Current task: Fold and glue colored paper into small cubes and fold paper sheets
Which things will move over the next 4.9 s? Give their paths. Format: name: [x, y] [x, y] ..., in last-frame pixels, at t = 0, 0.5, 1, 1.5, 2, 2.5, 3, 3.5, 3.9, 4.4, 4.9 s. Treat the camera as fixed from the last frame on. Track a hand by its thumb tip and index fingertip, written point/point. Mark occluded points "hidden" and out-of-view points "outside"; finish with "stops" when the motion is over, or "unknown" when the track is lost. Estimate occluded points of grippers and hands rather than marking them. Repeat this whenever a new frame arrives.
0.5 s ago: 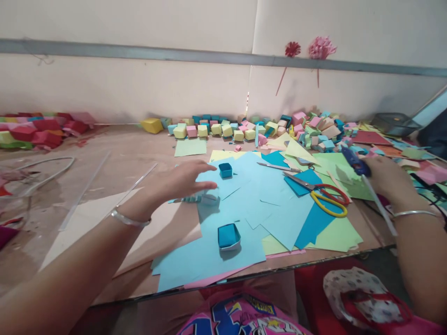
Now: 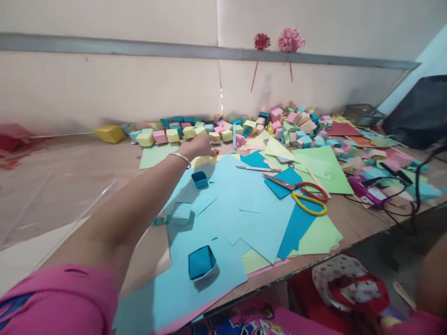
blue hot glue gun: [315, 178] [286, 210] [220, 282] [209, 311] [211, 311] [209, 321] [211, 321] [209, 323] [248, 288] [217, 231] [223, 236]
small folded pink paper strip: [215, 152] [215, 149] [170, 231] [175, 243] [174, 246] [175, 250] [175, 253] [178, 253] [166, 252] [206, 259] [198, 267]
left hand: [217, 157]/[217, 143] [217, 156]/[217, 150] [173, 240]/[174, 209] [177, 248]/[179, 221] [177, 249]/[180, 224] [178, 254]/[182, 232] [178, 254]/[182, 236] [181, 256]/[183, 240] [171, 263]/[162, 260] [190, 272]/[205, 260] [177, 271]/[187, 270]

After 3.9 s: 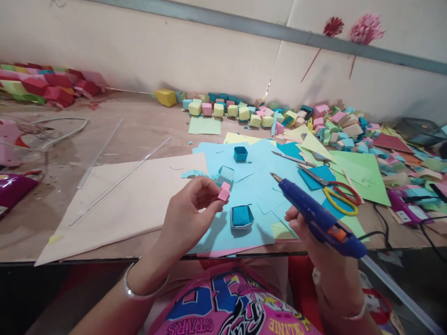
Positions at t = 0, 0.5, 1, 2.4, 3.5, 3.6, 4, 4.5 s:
blue hot glue gun: [318, 217] [275, 182] [279, 189] [272, 197] [268, 200] [268, 200] [284, 202] [281, 204]
small folded pink paper strip: [224, 192] [254, 206] [245, 211] [247, 213] hidden hidden [244, 213] [245, 210]
left hand: [226, 201]/[220, 196] [240, 212]/[254, 207] [229, 209]/[239, 209] [234, 215]/[244, 216] [230, 216]/[249, 213] [226, 218]/[249, 213] [230, 228]/[242, 211] [235, 224]/[243, 219]
right hand: [287, 220]/[292, 221] [257, 200]/[258, 206] [255, 205]/[255, 205] [251, 211]/[252, 208] [252, 210]/[253, 206] [252, 209]/[252, 207] [265, 211]/[263, 207] [264, 213]/[261, 212]

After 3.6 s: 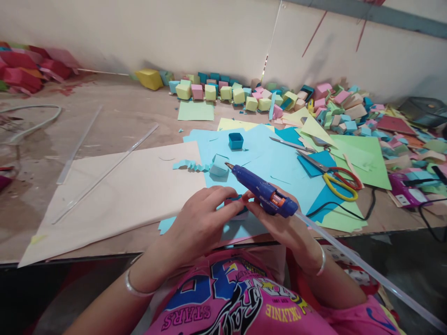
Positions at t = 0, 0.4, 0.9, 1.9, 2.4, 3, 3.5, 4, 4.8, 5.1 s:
blue hot glue gun: [264, 190] [282, 192] [278, 193] [266, 203] [268, 202] [264, 207] [259, 211] [255, 212] [263, 204] [259, 201]
left hand: [220, 210]/[245, 204] [224, 220]/[237, 202] [230, 216]/[238, 211] [236, 217]/[242, 210] [218, 215]/[231, 199] [226, 217]/[236, 202] [225, 219]/[237, 201] [228, 221]/[234, 197] [243, 219]/[243, 212] [234, 213]/[243, 209]
right hand: [248, 201]/[248, 198] [262, 202]/[259, 197] [260, 204]/[257, 202] [252, 214]/[251, 204] [252, 214]/[252, 203] [248, 219]/[249, 206] [246, 220]/[245, 206] [244, 221]/[241, 206] [247, 221]/[251, 204] [245, 218]/[249, 201]

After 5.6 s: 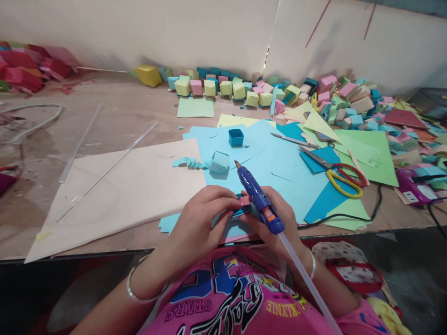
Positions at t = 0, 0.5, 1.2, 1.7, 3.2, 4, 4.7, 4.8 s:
blue hot glue gun: [259, 198] [260, 198] [259, 197] [259, 197] hidden [231, 122] [228, 129] [230, 130]
light blue paper box with zigzag spring: [220, 163] [220, 163] [220, 163] [220, 163] [220, 163] [214, 165] [216, 172] [217, 174]
left hand: [232, 210]/[245, 207] [234, 211]/[246, 204] [239, 217]/[240, 210] [238, 216]/[239, 208] [182, 169]/[182, 160] [189, 144]/[205, 140] [189, 170]/[187, 162] [191, 169]/[190, 160]

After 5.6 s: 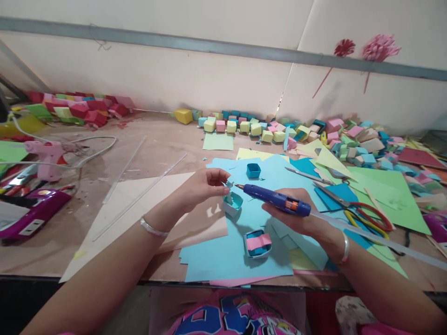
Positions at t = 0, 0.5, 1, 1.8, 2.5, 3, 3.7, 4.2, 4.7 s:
blue hot glue gun: [277, 199] [275, 199] [273, 198] [413, 185] [400, 198] stops
small teal paper box: [254, 170] [254, 170] [254, 170] [254, 170] [250, 171] [245, 184] [240, 187] [234, 193] [231, 195]
light blue paper box with zigzag spring: [233, 205] [232, 205] [231, 206] [225, 204] [213, 199] hidden hidden hidden hidden
left hand: [232, 193]/[231, 183] [234, 195]/[235, 186] [235, 192]/[237, 185] [234, 180]/[232, 177] [228, 172]/[233, 173] [230, 180]/[233, 180] [234, 184]/[233, 186] [232, 181]/[236, 180] [227, 183]/[240, 170]
right hand: [264, 206]/[279, 214] [267, 203]/[281, 212] [266, 203]/[280, 213] [411, 189]/[435, 192] [250, 180]/[249, 169] [248, 193]/[243, 180] [242, 199]/[237, 175] [241, 203]/[233, 178] [243, 201]/[239, 176]

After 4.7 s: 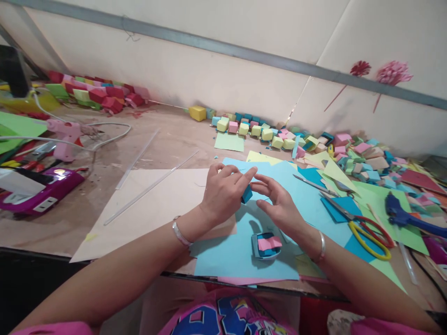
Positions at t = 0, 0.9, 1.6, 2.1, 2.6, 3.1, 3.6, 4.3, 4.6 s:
small teal paper box: [247, 194] [248, 193] [246, 190] [245, 179] [266, 175] [278, 166] [265, 177] [266, 177] [257, 184]
light blue paper box with zigzag spring: hidden hidden hidden [230, 198] [242, 195] [244, 183] [243, 182] [244, 183] [242, 186]
left hand: [243, 181]/[257, 170] [240, 180]/[262, 165] [237, 183]/[253, 170] [250, 182]/[248, 168] [253, 180]/[253, 162] [253, 196]/[251, 175] [251, 195]/[251, 175] [255, 184]/[257, 178] [252, 191]/[257, 184]
right hand: [256, 201]/[254, 177] [258, 202]/[255, 179] [260, 200]/[252, 182] [256, 195]/[257, 171] [265, 184]/[267, 166] [281, 174]/[276, 160] [264, 187]/[265, 166] [266, 187]/[267, 168] [259, 193]/[258, 174]

